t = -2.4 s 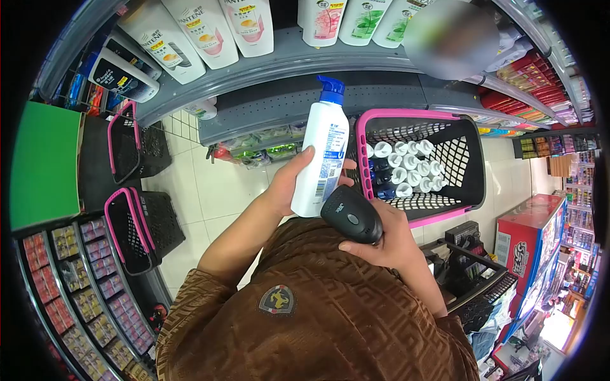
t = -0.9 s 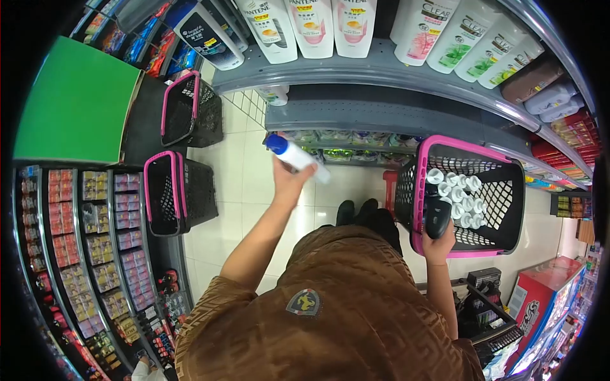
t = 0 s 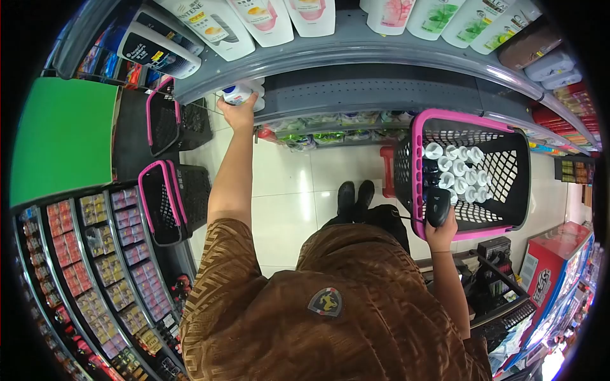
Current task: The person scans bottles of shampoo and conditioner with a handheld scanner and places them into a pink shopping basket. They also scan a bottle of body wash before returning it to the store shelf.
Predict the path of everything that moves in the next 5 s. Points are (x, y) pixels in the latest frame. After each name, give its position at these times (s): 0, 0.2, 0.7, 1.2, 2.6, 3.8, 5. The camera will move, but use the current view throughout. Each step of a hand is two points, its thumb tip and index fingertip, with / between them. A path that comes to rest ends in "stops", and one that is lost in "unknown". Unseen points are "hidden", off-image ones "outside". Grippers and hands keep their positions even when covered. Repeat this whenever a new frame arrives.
black handheld barcode scanner: (437, 206) (437, 206) (437, 205) (438, 205) (491, 227) (493, 225) (409, 231)
white shampoo bottle with blue pump and green label: hidden hidden hidden hidden (418, 167) (477, 215) (385, 163)
left hand: (256, 94)/(224, 97) (259, 95)/(226, 95) (258, 95)/(224, 91) (261, 119)/(231, 114) (415, 191)/(411, 179) (463, 156)/(455, 145) (362, 151)/(400, 152)
right hand: (431, 214)/(442, 203) (430, 215)/(441, 205) (432, 216)/(441, 206) (432, 214)/(441, 207) (480, 228)/(487, 223) (470, 247)/(473, 217) (414, 244)/(422, 228)

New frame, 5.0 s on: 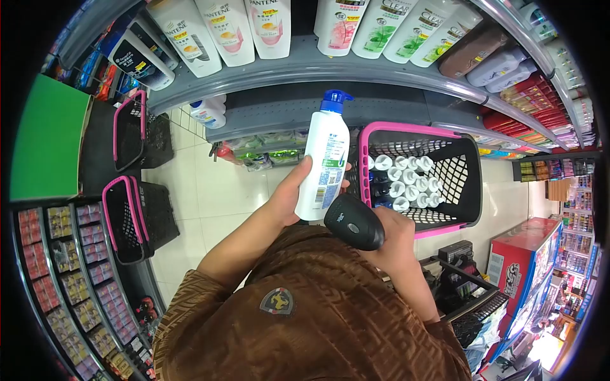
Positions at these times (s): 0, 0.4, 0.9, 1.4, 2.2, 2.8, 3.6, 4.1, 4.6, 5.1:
black handheld barcode scanner: (354, 222) (364, 223) (396, 205) stops
white shampoo bottle with blue pump and green label: (324, 160) (323, 176) (269, 132) (241, 98) (241, 102) (235, 104) (236, 99) stops
left hand: (306, 153)/(341, 155) (307, 167)/(338, 166) (284, 147)/(259, 128) (257, 99)/(226, 95) (262, 99)/(260, 107) (252, 96)/(251, 101) (263, 102)/(258, 106) (228, 98)/(220, 88) (221, 84)/(218, 76) (217, 84)/(216, 80)
right hand: (360, 234)/(365, 218) (365, 233)/(372, 217) (397, 218)/(404, 207) (397, 216)/(403, 208) (394, 216)/(401, 207) (395, 214)/(401, 208) (395, 217)/(401, 209) (397, 217)/(404, 204) stops

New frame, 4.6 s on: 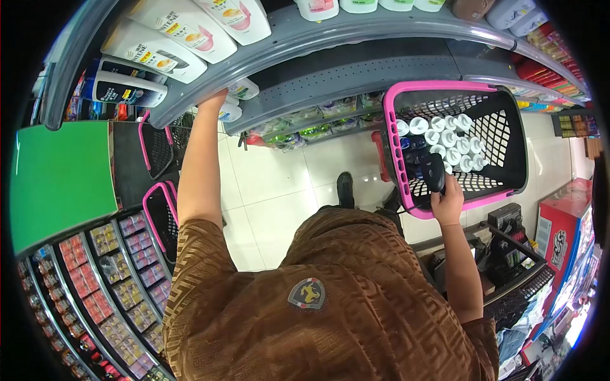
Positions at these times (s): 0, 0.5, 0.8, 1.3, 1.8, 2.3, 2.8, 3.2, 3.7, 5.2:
black handheld barcode scanner: (434, 172) (434, 172) (434, 172) (434, 172) (440, 173) (487, 178) (491, 182) (494, 169) (511, 171) (525, 195)
white shampoo bottle with blue pump and blue label: hidden hidden hidden hidden hidden hidden hidden (449, 155) (490, 184) (502, 201)
left hand: (225, 78)/(220, 71) (221, 79)/(220, 74) (222, 79)/(220, 75) (221, 82)/(218, 75) (246, 83)/(237, 73) (432, 157)/(434, 144) (403, 152)/(403, 142) (451, 163)/(444, 149) (492, 132)/(482, 141) (519, 168)/(510, 142)
right hand: (438, 188)/(443, 173) (438, 189)/(442, 172) (437, 189)/(443, 172) (437, 189)/(442, 173) (441, 189)/(447, 175) (472, 182)/(474, 178) (483, 194)/(483, 190) (485, 186)/(485, 181) (497, 206)/(498, 180) (510, 226)/(506, 194)

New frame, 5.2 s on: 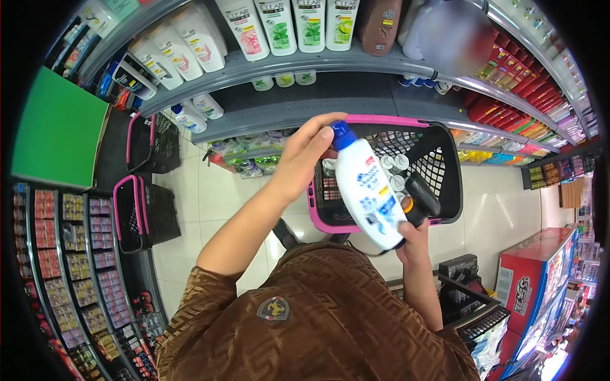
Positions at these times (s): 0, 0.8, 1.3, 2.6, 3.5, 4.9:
black handheld barcode scanner: (420, 196) (409, 189) (406, 198) (414, 187) (372, 180) (359, 163)
white shampoo bottle with blue pump and blue label: (368, 188) (342, 182) (334, 186) (342, 189) (281, 171) (278, 175)
left hand: (336, 130)/(352, 123) (300, 106)/(321, 119) (297, 116)/(313, 128) (276, 122)/(318, 103) (221, 118)/(254, 119) (199, 132)/(237, 97)
right hand: (398, 225)/(400, 199) (375, 221)/(391, 195) (369, 225)/(387, 200) (384, 223)/(394, 191) (328, 209)/(352, 182) (348, 195)/(349, 175)

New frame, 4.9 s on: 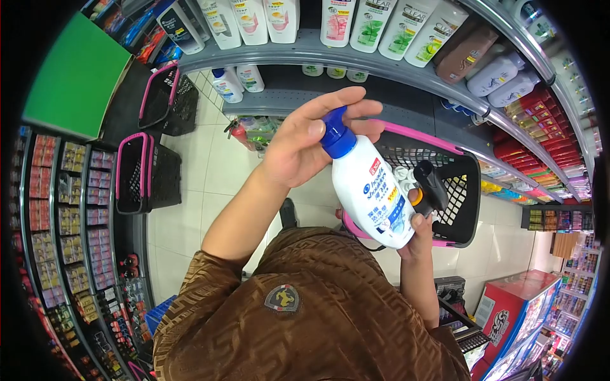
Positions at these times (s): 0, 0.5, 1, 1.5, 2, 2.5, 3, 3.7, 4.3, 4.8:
black handheld barcode scanner: (430, 188) (440, 201) (447, 198) (446, 198) (449, 203) (450, 207) (432, 207) (302, 177) (245, 164) (347, 176)
white shampoo bottle with blue pump and blue label: (370, 185) (369, 179) (389, 174) (383, 175) (395, 173) (410, 174) (384, 191) (254, 126) (225, 123) (232, 106)
left hand: (318, 118)/(359, 91) (344, 110)/(338, 123) (351, 111)/(360, 97) (349, 112)/(353, 99) (349, 110)/(353, 91) (391, 164)/(384, 133) (347, 120)/(358, 106) (245, 109)/(298, 111) (223, 111)/(263, 108) (248, 110)/(231, 99)
right hand: (418, 216)/(413, 194) (398, 221)/(420, 197) (415, 218)/(428, 197) (414, 218)/(425, 198) (414, 217)/(428, 200) (414, 219)/(432, 203) (397, 226)/(411, 209) (284, 212)/(305, 176) (229, 191)/(250, 160) (336, 182)/(338, 188)

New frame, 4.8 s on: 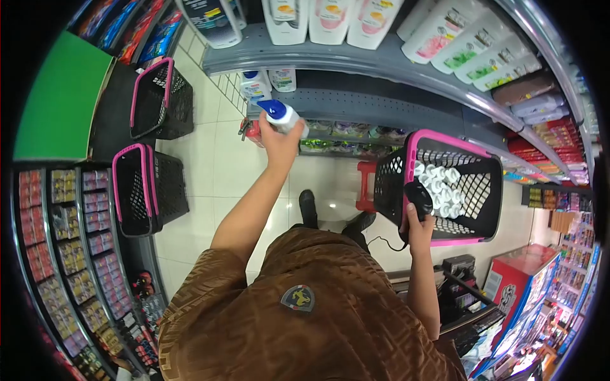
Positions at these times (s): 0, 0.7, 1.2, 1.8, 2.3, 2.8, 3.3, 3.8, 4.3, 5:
black handheld barcode scanner: (417, 198) (415, 210) (419, 212) (421, 210) (422, 209) (422, 210) (475, 233) (480, 223) stops
white shampoo bottle with blue pump and blue label: (284, 118) (285, 85) stops
dark blue pump bottle: hidden hidden hidden hidden hidden hidden (439, 211) (424, 213) (412, 215) (498, 225)
left hand: (303, 122)/(273, 106) (300, 89)/(269, 81) (303, 87)/(266, 89) (299, 95)/(269, 99) (297, 96)/(276, 101) (299, 105)/(281, 109) (401, 163)/(398, 161) (421, 221)/(421, 208) (410, 222)/(411, 210) (496, 210)/(494, 202)
right hand: (409, 205)/(408, 209) (403, 216)/(403, 215) (409, 216)/(406, 218) (410, 216)/(407, 217) (411, 214)/(408, 215) (412, 214)/(409, 215) (470, 233)/(466, 234) (474, 229)/(472, 228) (473, 228)/(469, 230) (476, 226)/(469, 224)

